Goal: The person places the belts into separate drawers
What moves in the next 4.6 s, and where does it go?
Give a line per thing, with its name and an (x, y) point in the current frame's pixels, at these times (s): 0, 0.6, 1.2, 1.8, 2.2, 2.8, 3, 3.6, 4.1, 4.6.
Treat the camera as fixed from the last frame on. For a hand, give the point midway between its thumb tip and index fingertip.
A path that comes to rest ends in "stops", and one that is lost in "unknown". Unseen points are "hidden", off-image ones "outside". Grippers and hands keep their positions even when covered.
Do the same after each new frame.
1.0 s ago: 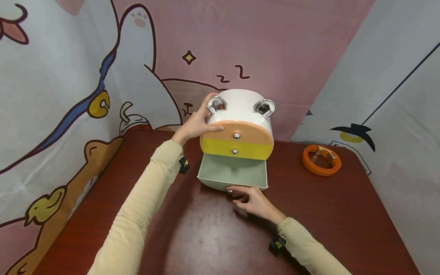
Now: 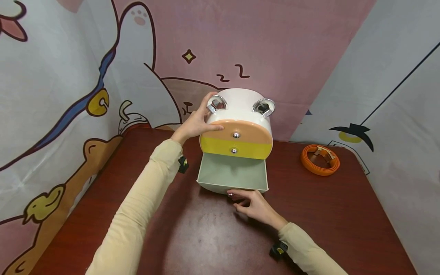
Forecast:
right hand: (236, 199) (238, 202) (229, 206) (232, 205) (231, 204) (244, 202) (255, 198) (279, 185) (289, 178) (305, 172)

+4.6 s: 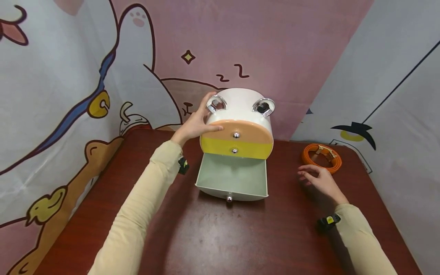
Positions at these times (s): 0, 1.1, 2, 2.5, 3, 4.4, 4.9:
coiled orange belt: (322, 158) (322, 158) (321, 158) (321, 158) (320, 160) (308, 159) (299, 158)
right hand: (306, 171) (340, 158) (343, 161) (342, 162) (342, 163) (330, 163) (323, 160)

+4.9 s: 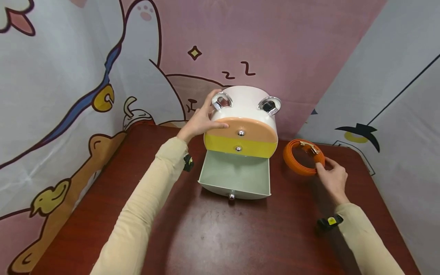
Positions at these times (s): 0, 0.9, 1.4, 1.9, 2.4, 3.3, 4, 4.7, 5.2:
coiled orange belt: (304, 157) (294, 166) (286, 172) (267, 176) (252, 172) (236, 172) stops
right hand: (327, 160) (320, 166) (310, 170) (290, 171) (274, 167) (256, 164) (258, 170) (249, 177) (242, 183)

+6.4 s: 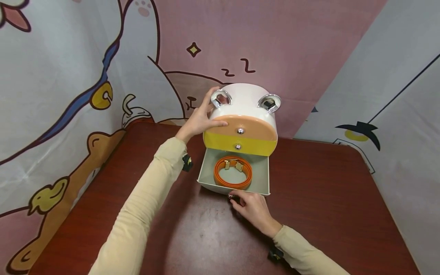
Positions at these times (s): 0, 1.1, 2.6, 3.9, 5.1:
pale green drawer: (234, 175) (235, 168) (236, 163) (236, 160) (236, 156)
coiled orange belt: (233, 173) (234, 164) (235, 156) hidden hidden
right hand: (235, 198) (238, 186) (239, 174) (240, 166) (241, 161)

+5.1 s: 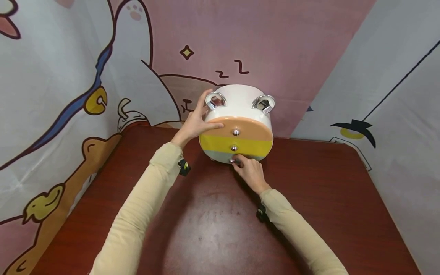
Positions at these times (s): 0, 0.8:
right hand: (238, 162) (255, 168)

